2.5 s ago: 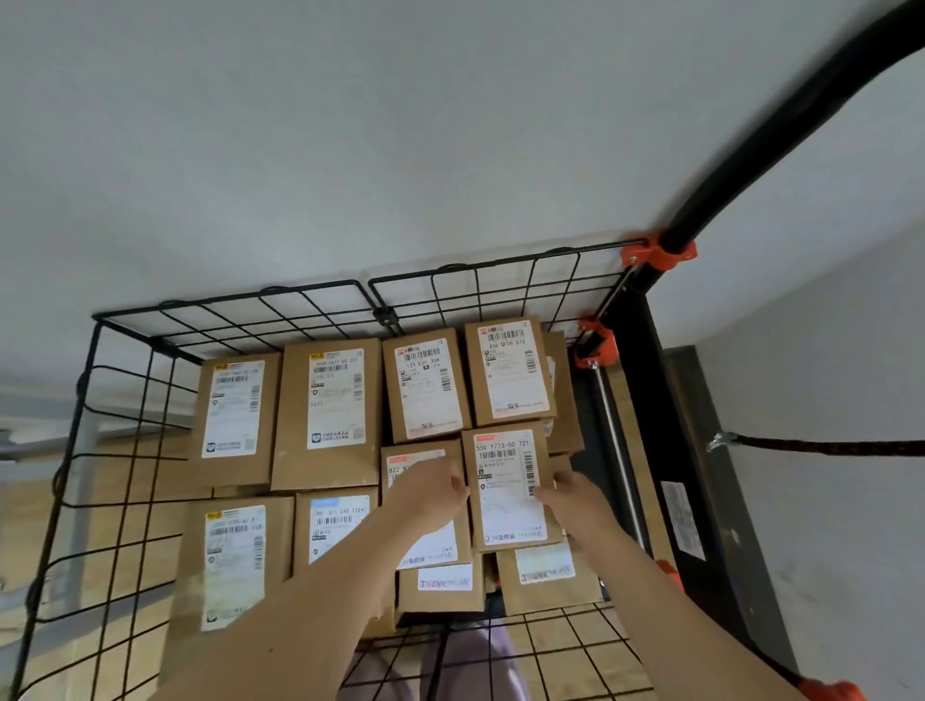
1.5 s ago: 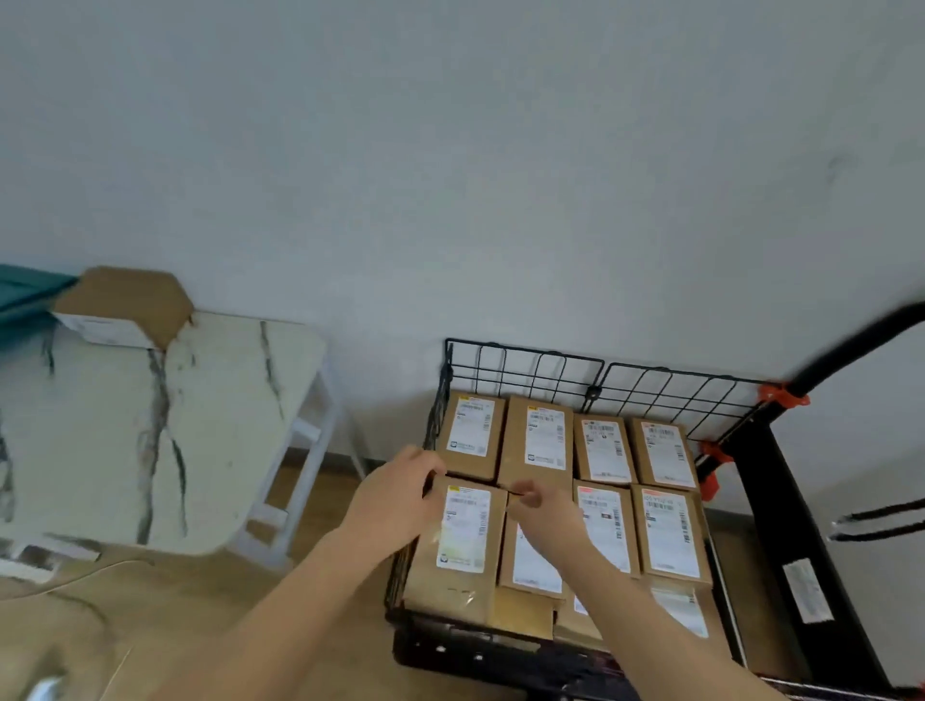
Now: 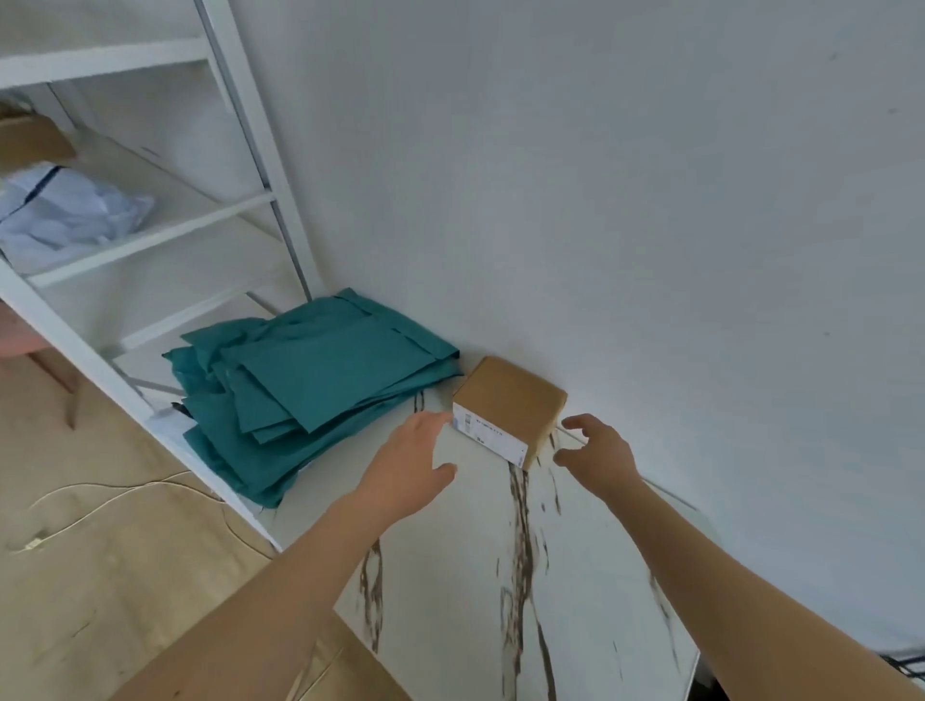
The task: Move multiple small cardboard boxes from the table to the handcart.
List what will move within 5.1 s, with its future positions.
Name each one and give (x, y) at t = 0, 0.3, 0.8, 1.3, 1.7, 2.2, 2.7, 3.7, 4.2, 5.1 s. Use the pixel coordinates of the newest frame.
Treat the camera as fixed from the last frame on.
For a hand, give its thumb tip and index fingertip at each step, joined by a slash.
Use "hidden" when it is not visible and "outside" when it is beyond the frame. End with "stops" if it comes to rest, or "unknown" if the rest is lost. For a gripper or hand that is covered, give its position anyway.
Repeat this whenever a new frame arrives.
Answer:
small cardboard box with blue-marked label: (507, 409) (507, 409) (509, 409) (499, 398) (543, 437) (627, 541) outside outside outside outside
left hand: (457, 457)/(450, 405) (456, 423)/(446, 379) (453, 418)/(463, 409) (456, 405)/(471, 374) (486, 440)/(508, 363) (549, 530)/(606, 457) outside outside outside outside
right hand: (558, 455)/(562, 421) (532, 449)/(564, 402) (506, 454)/(536, 440) (529, 402)/(538, 423) (565, 443)/(582, 465) (640, 580)/(667, 586) outside outside outside outside

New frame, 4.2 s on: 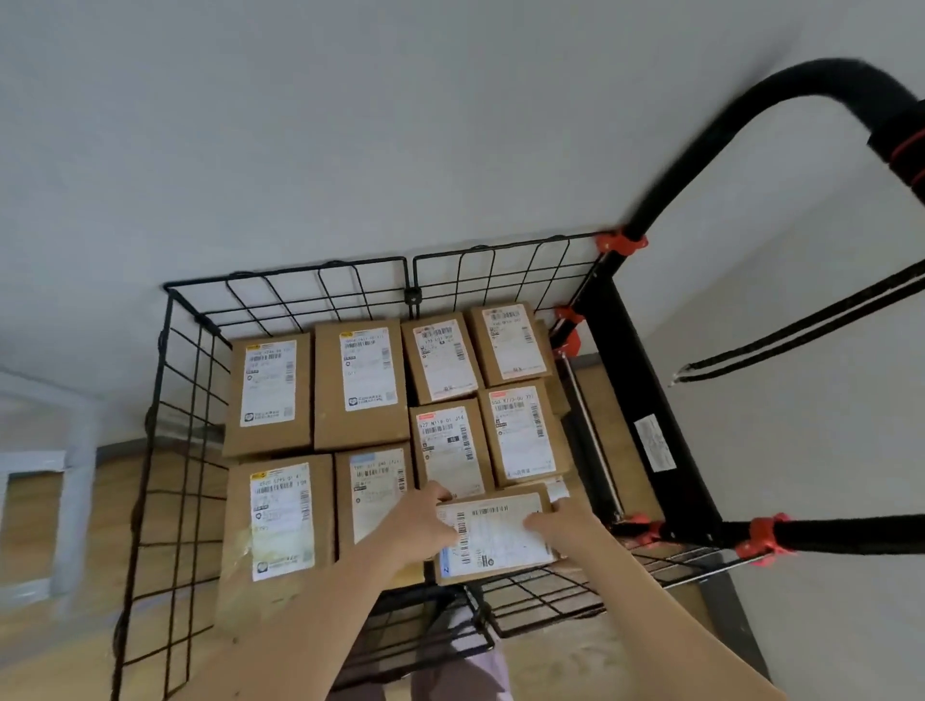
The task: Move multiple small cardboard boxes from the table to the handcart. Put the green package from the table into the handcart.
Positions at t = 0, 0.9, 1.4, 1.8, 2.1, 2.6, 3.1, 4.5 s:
left hand: (447, 535)/(451, 497) (424, 530)/(420, 498) (352, 520)/(355, 475) (104, 604)/(115, 534) outside unknown
right hand: (527, 520)/(535, 517) (515, 523)/(526, 510) (469, 489)/(465, 470) (225, 542)/(220, 517) outside outside outside outside

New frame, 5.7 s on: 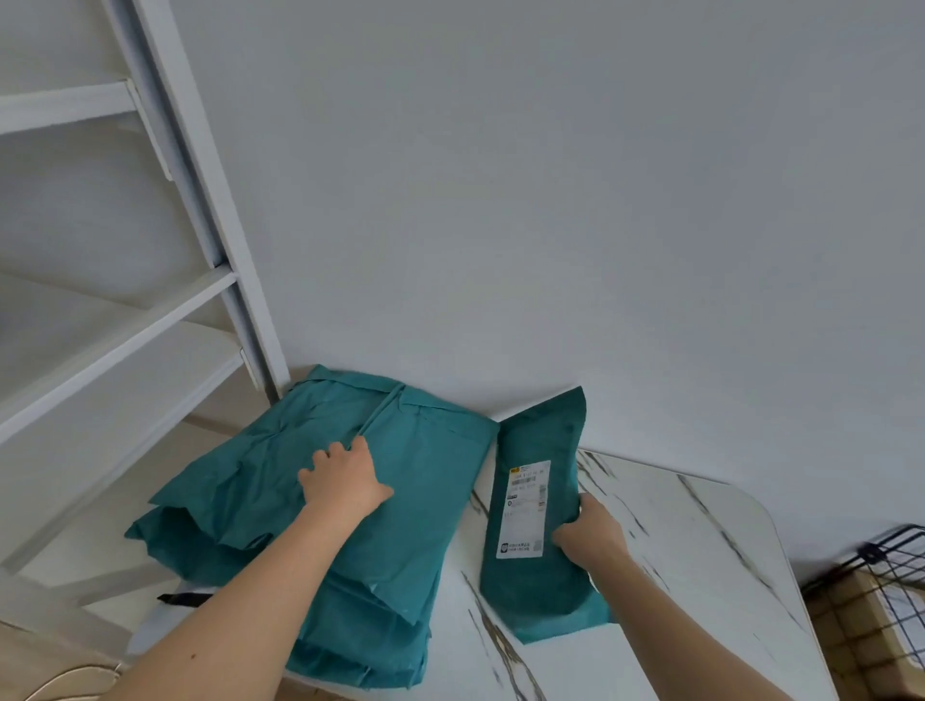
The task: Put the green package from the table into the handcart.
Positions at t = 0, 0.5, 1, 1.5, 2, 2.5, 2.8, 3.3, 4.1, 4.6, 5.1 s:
green mailer package with yellow-marked label: (538, 513) (568, 504) (622, 513) (674, 531) (688, 544) (713, 535) (765, 574) outside outside outside outside
large green mailer package with yellow-marked label: (405, 499) (443, 505) (575, 522) (597, 567) (641, 583) (691, 591) (726, 604) outside outside outside outside
left hand: (391, 484)/(358, 441) (416, 466)/(393, 456) (592, 487)/(580, 487) (586, 556)/(536, 537) (621, 579)/(583, 572) (652, 585)/(641, 568) (673, 566)/(665, 551) (767, 652)/(772, 652) outside outside outside
right hand: (560, 531)/(560, 510) (630, 524)/(605, 505) (700, 537)/(667, 508) (751, 571)/(720, 545) (746, 586)/(729, 565) (784, 601)/(763, 586) (847, 633)/(823, 612) outside outside outside outside

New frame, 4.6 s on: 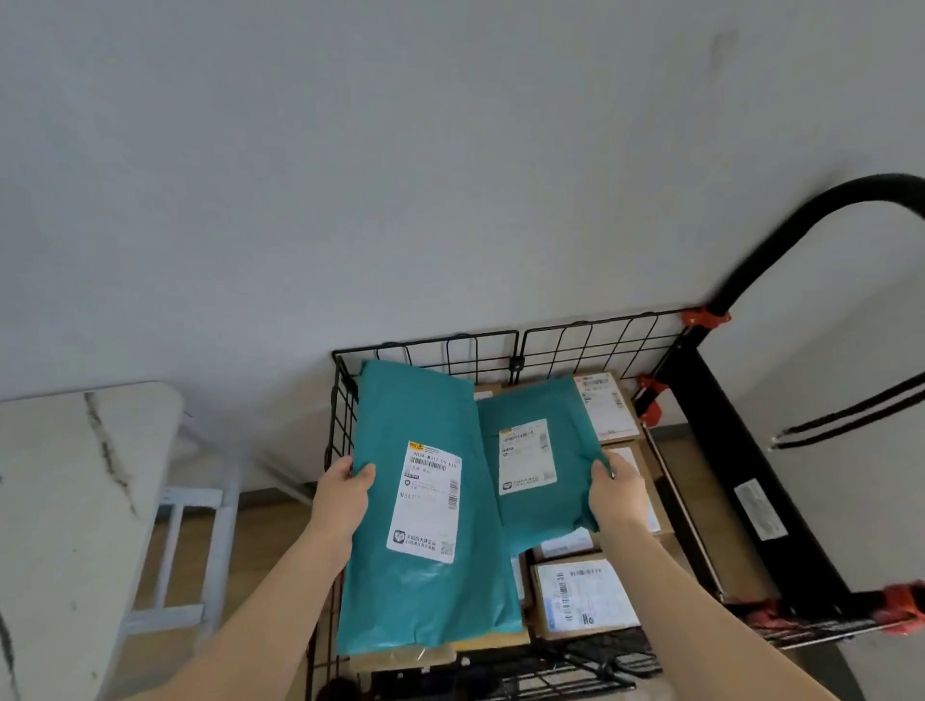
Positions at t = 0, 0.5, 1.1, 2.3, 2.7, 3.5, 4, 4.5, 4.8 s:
green mailer package with yellow-marked label: (541, 463) (553, 481) (555, 477) (551, 454) (551, 454) hidden hidden hidden hidden
large green mailer package with yellow-marked label: (425, 506) (457, 506) (476, 505) (433, 506) (433, 506) (433, 506) hidden hidden hidden
left hand: (368, 463)/(375, 458) (402, 473)/(405, 468) (452, 499)/(429, 477) (378, 476)/(385, 436) (130, 534)/(153, 477) outside outside outside outside
right hand: (604, 461)/(593, 449) (582, 481)/(607, 473) (570, 518)/(580, 480) (490, 481)/(496, 444) (276, 518)/(278, 481) outside outside outside outside

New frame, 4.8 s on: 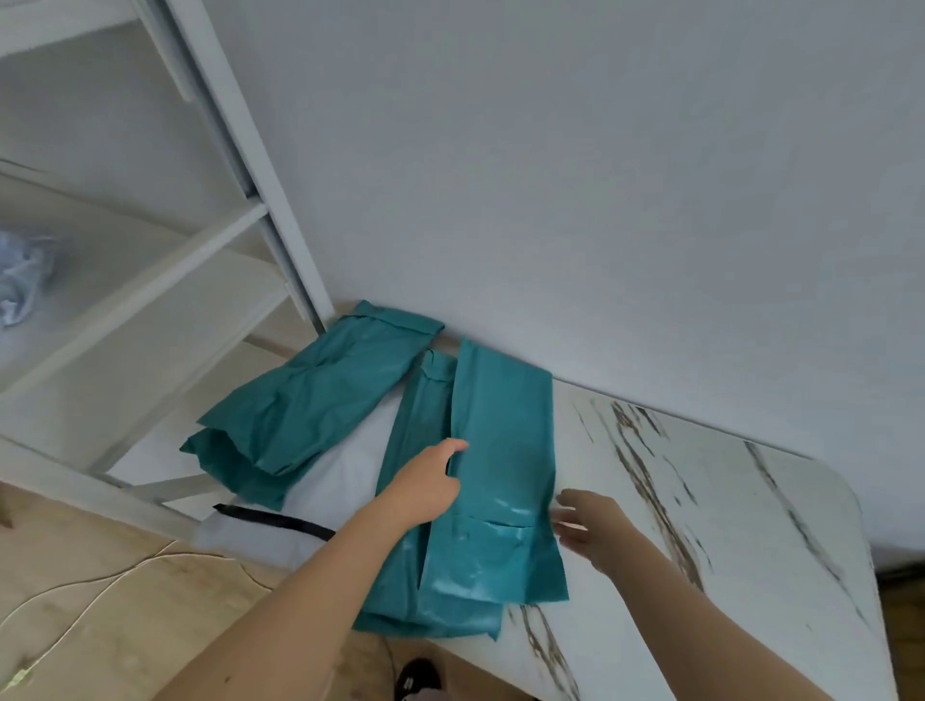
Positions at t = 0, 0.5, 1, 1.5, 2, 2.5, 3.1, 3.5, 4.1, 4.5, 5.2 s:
flat green mailer package with yellow-marked label: (499, 474) (533, 459) (524, 385) (525, 294) (475, 298) (499, 332) (362, 387) (342, 440) (372, 405) (435, 380) (684, 500)
green mailer package with red-marked label: (412, 463) (412, 463) (412, 463) (412, 463) (412, 463) (412, 463) (412, 463) (468, 491) (537, 479) (582, 514) (863, 643)
left hand: (448, 475)/(467, 438) (462, 424)/(479, 404) (457, 419)/(478, 392) (485, 320)/(480, 307) (465, 302)/(464, 300) (487, 333)/(496, 268) (300, 353)/(297, 372) (281, 414)/(288, 429) (305, 374)/(308, 402) (375, 343)/(372, 369) (634, 457)/(629, 474)
right hand: (559, 508)/(554, 508) (584, 451)/(580, 460) (594, 389)/(609, 391) (619, 326)/(589, 350) (567, 367)/(579, 331) (586, 312)/(566, 301) (486, 425)/(467, 427) (408, 475)/(461, 438) (547, 499)/(542, 488) (605, 538)/(607, 536) outside

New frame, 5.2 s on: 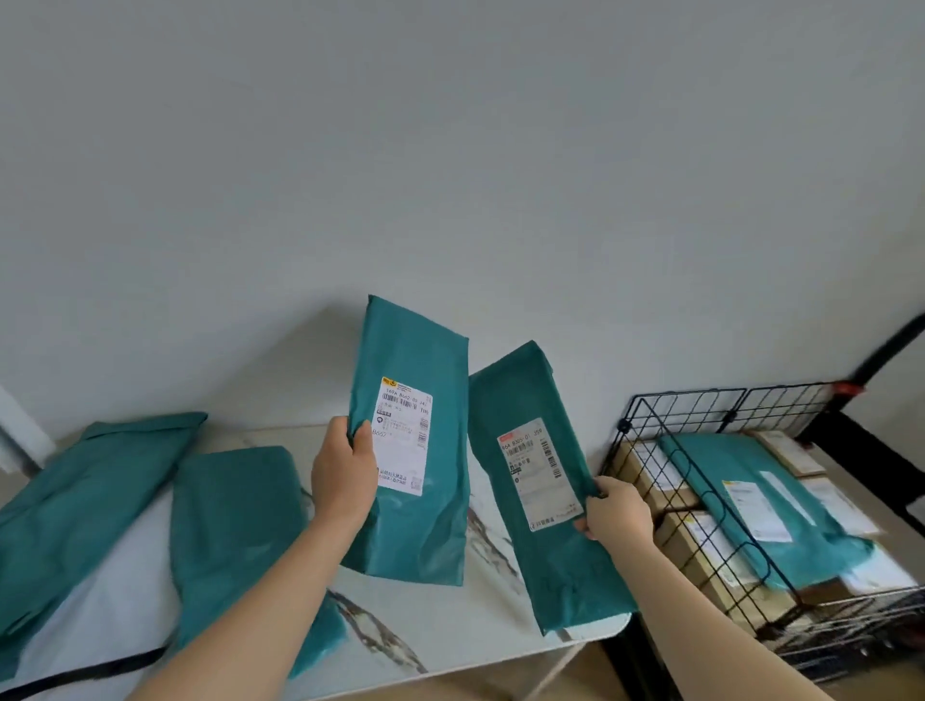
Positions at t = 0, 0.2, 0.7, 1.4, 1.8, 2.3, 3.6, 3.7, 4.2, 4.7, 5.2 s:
flat green mailer package with yellow-marked label: (410, 441) (529, 456) (748, 459) (781, 416) (766, 453) (750, 494) (744, 496) (744, 496) (744, 496) (744, 496) hidden
green mailer package with red-marked label: (543, 484) (652, 486) (879, 470) (870, 421) (827, 464) (804, 501) (810, 483) (810, 483) (810, 483) (810, 483) hidden
left hand: (361, 420)/(365, 436) (484, 436)/(486, 446) (714, 443)/(709, 447) (752, 411)/(756, 414) (742, 453)/(742, 448) (741, 495)/(724, 495) (787, 450)/(761, 430) (793, 452)/(767, 429) (747, 497)/(728, 473) (600, 625)/(577, 594) (341, 622)/(326, 595)
right hand: (594, 511)/(575, 489) (706, 521)/(683, 497) outside/(905, 502) outside/(909, 444) (880, 472)/(859, 469) (844, 497)/(828, 498) (816, 454)/(795, 442) (813, 454)/(793, 443) (779, 490)/(756, 477) (648, 561)/(630, 564) (433, 535)/(419, 541)

